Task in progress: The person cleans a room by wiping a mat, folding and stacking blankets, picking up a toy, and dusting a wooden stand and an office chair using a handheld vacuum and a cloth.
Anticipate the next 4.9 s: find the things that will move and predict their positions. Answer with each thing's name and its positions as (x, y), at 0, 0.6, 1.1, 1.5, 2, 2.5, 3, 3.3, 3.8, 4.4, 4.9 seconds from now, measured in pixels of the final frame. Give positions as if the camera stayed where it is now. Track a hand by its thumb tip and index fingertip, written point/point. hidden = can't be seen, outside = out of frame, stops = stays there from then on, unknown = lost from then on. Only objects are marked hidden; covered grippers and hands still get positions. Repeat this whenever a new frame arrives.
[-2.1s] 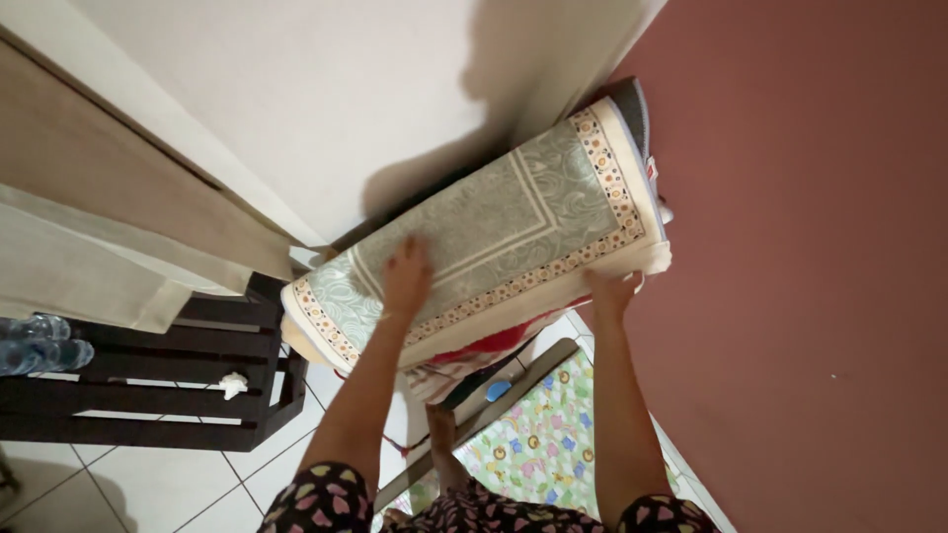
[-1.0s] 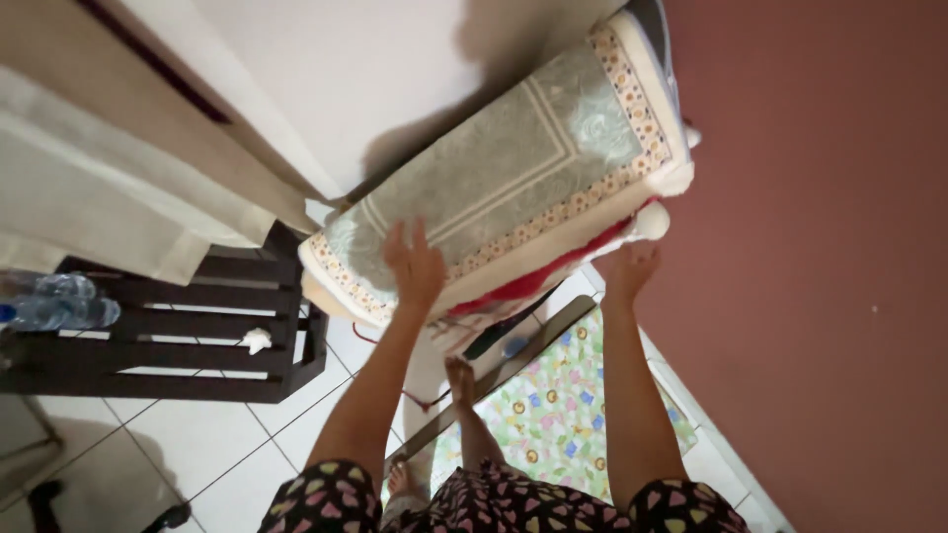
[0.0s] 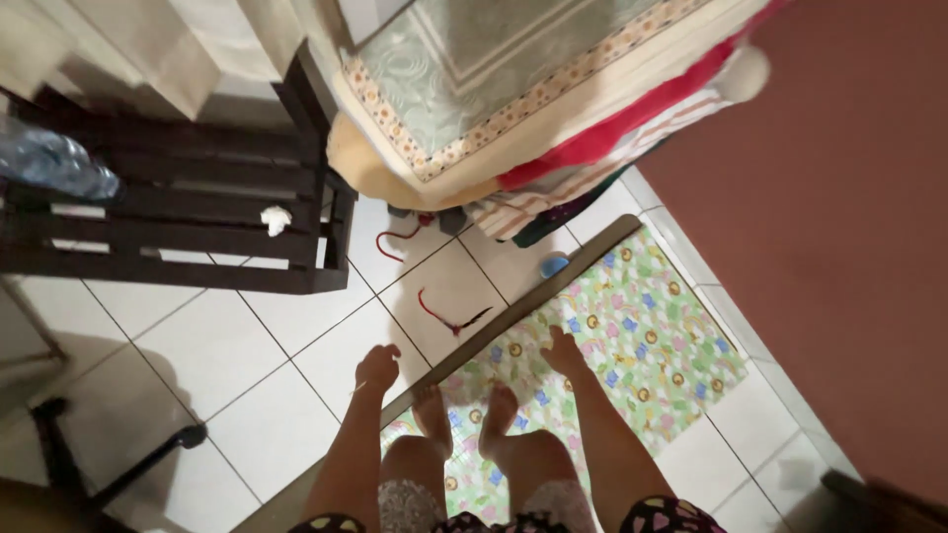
short red cord with black tip: (452, 326) (452, 326) (446, 271) (413, 197) (427, 182) (427, 182) (427, 182) hidden hidden hidden hidden
red toy stethoscope: (397, 237) (397, 237) (397, 237) (397, 237) (397, 231) (391, 231) (407, 237) (415, 232) (417, 200) (415, 208) (415, 208)
blue and white toy brush: (554, 265) (554, 265) (533, 274) (516, 282) (464, 285) (473, 277) (445, 239) (438, 199) (425, 217) stops
crumpled white tissue: (275, 219) (275, 219) (275, 219) (275, 219) (275, 219) (275, 219) (275, 219) (275, 219) (275, 219) (275, 219) (254, 214)
left hand: (397, 361)/(402, 355) (435, 313)/(437, 311) (426, 285)/(429, 283) (411, 217)/(412, 214) (404, 221)/(389, 214) (408, 244)/(397, 228) (418, 242)/(412, 239) (425, 232)/(421, 227) (425, 182)/(421, 178) (308, 194)/(302, 195) (253, 219)/(255, 219)
right hand: (540, 351)/(551, 327) (544, 280)/(557, 255) (548, 268)/(552, 264) (521, 288)/(514, 266) (466, 278)/(456, 257) (472, 276)/(490, 268) (451, 258)/(457, 247) (438, 210)/(454, 191) (453, 250)/(458, 237) (444, 256)/(440, 254) (409, 262)/(405, 263)

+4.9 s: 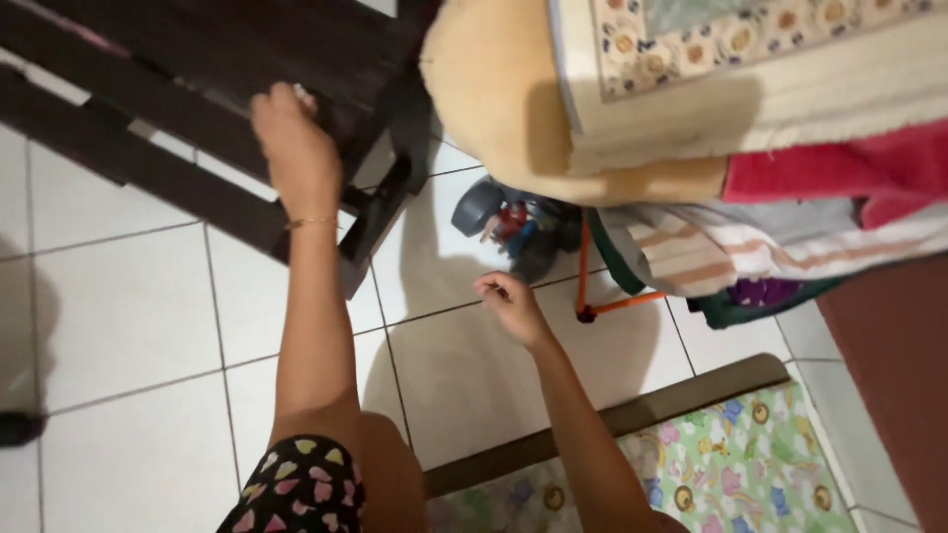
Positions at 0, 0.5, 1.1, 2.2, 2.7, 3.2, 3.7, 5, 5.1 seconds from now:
crumpled white tissue: (302, 98) (452, 233) (473, 526) outside hidden hidden hidden hidden hidden
left hand: (297, 110)/(300, 111) (450, 238)/(449, 223) outside unknown
right hand: (481, 287)/(473, 287) (461, 264)/(466, 251) outside outside outside outside outside outside outside

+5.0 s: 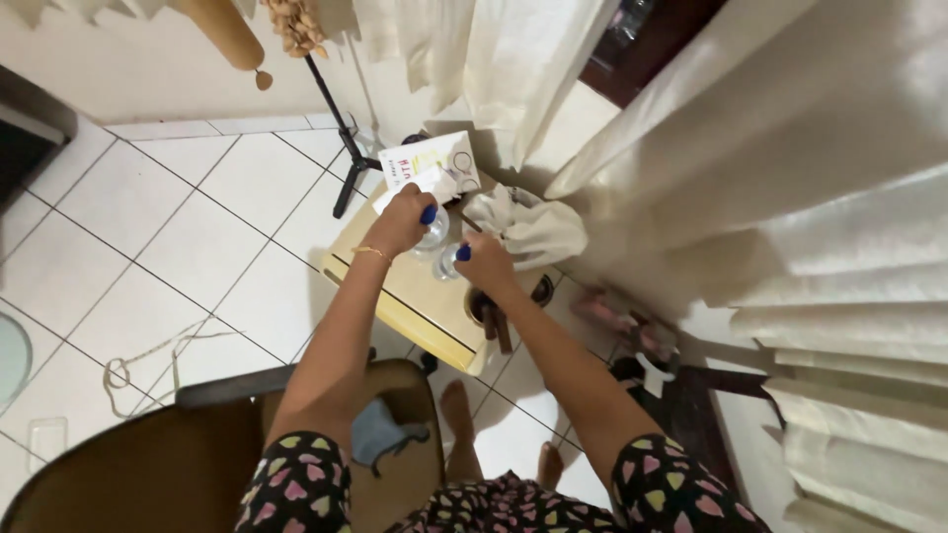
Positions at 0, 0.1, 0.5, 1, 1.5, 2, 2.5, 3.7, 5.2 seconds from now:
crumpled white tissue: hidden hidden hidden (544, 315) (700, 462) hidden hidden outside outside
large water bottle with blue cap: (430, 230) (427, 224) (430, 211) (417, 215) (417, 215) hidden hidden hidden hidden
small water bottle with blue cap: (452, 261) (448, 255) (452, 236) (450, 244) (450, 244) hidden hidden hidden hidden
cream curtain: (800, 237) (800, 237) (800, 237) (800, 237) (800, 237) outside outside outside outside
left hand: (425, 230)/(432, 208) (423, 225)/(429, 204) (427, 214)/(431, 193) (450, 253)/(449, 234) (626, 408)/(638, 409) outside outside outside outside
right hand: (455, 260)/(464, 245) (453, 255)/(457, 239) (452, 240)/(456, 223) (538, 318)/(541, 302) (704, 461)/(701, 453) outside outside outside outside

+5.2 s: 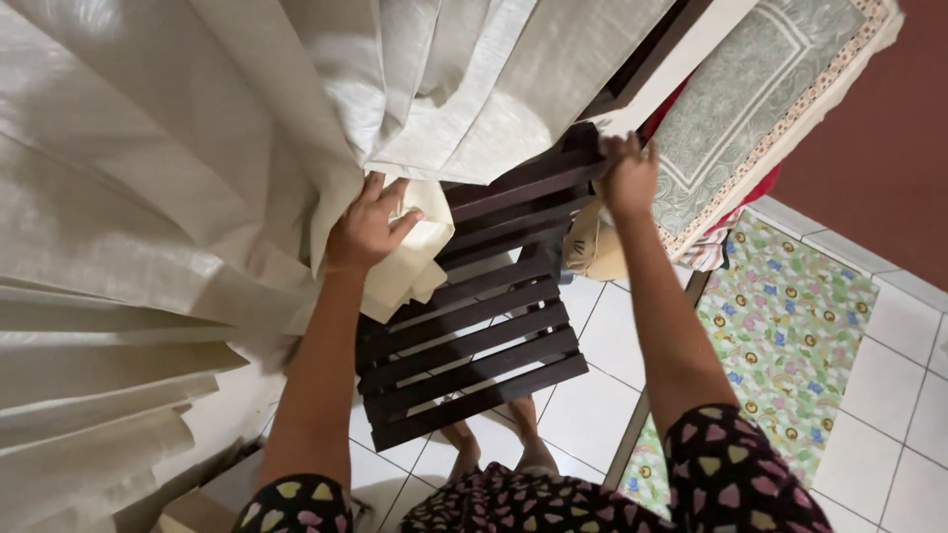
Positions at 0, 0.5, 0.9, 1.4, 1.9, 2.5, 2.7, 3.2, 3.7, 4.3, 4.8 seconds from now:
crumpled white tissue: (609, 138) (600, 147) (582, 201) (508, 228) (500, 234) (486, 244) (540, 247) (580, 201) (544, 216) (604, 146) (484, 204)
cream curtain: (444, 104) (459, 98) (447, 92) (450, 93) (450, 92) (454, 93) (453, 96) (458, 96) (455, 86) (455, 92) (404, 127)
left hand: (418, 217)/(407, 182) (423, 218)/(411, 184) (426, 220)/(413, 187) (428, 226)/(417, 191) (425, 221)/(412, 188) (430, 228)/(417, 192) (427, 225)/(415, 190) (429, 225)/(418, 183) (431, 222)/(419, 184) (453, 255)/(433, 193) (341, 233)/(340, 239)
right hand: (607, 166)/(602, 146) (600, 170)/(596, 161) (563, 218)/(562, 209) (521, 245)/(513, 230) (501, 244)/(498, 239) (494, 238)/(489, 234) (546, 250)/(545, 239) (569, 205)/(570, 200) (539, 229)/(535, 221) (599, 153)/(603, 144) (488, 205)/(478, 196)

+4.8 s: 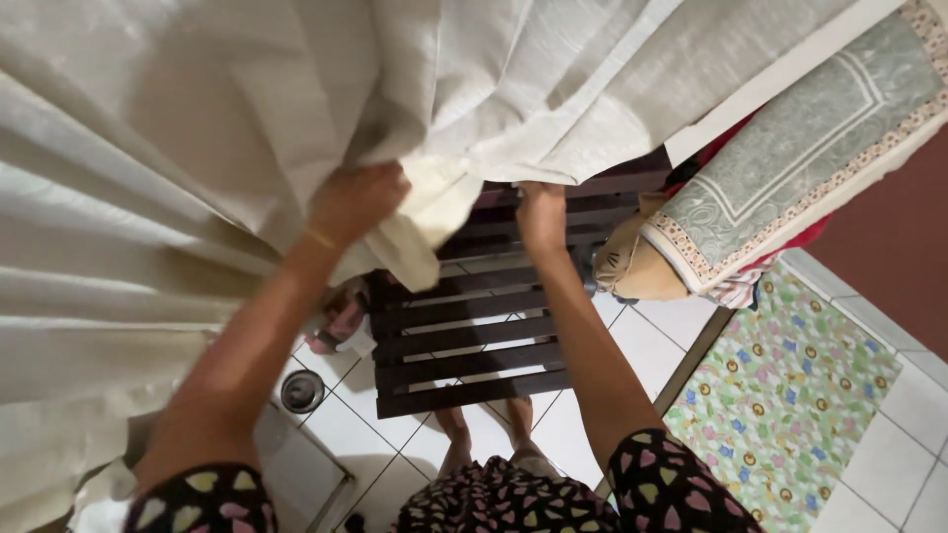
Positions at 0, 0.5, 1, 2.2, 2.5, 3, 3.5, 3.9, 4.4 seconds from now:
crumpled white tissue: (527, 188) (434, 195) (439, 199) (363, 207) (311, 227) (437, 230) (623, 216) (480, 225) (615, 238)
cream curtain: (474, 96) (414, 79) (406, 82) (394, 87) (399, 85) (430, 89) (445, 86) (457, 86) (452, 98)
left hand: (396, 183)/(394, 188) (358, 155)/(360, 152) (360, 232)/(312, 218) (296, 195)/(306, 187) (295, 190)/(313, 175) (297, 202)/(310, 177) (298, 200)/(310, 173) stops
right hand: (531, 190)/(523, 179) (445, 208)/(435, 193) (439, 205)/(432, 200) (358, 203)/(360, 204) (310, 240)/(310, 234) (445, 233)/(440, 220) (617, 213)/(625, 213) (494, 230)/(491, 228) (626, 237)/(633, 237)

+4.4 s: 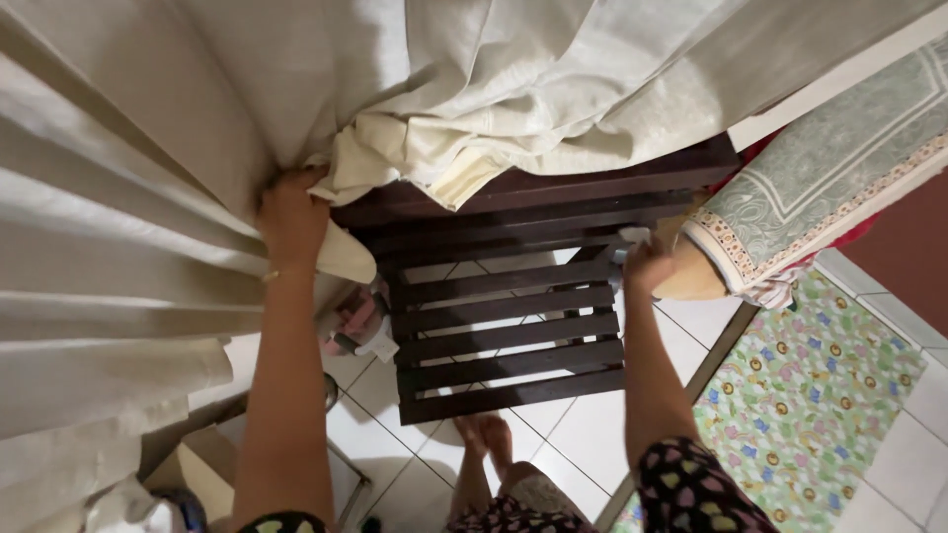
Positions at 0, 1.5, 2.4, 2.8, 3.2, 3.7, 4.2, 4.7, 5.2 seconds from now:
crumpled white tissue: (634, 237) (537, 233) (604, 441) outside outside outside outside outside outside
cream curtain: (474, 89) (451, 112) (433, 101) (433, 101) hidden hidden hidden hidden hidden
left hand: (309, 196)/(326, 169) (285, 188)/(306, 146) (387, 271)/(335, 234) (634, 501)/(640, 496) outside outside outside outside outside
right hand: (645, 236)/(654, 236) (521, 260)/(522, 250) (603, 433)/(601, 430) outside outside outside outside outside outside

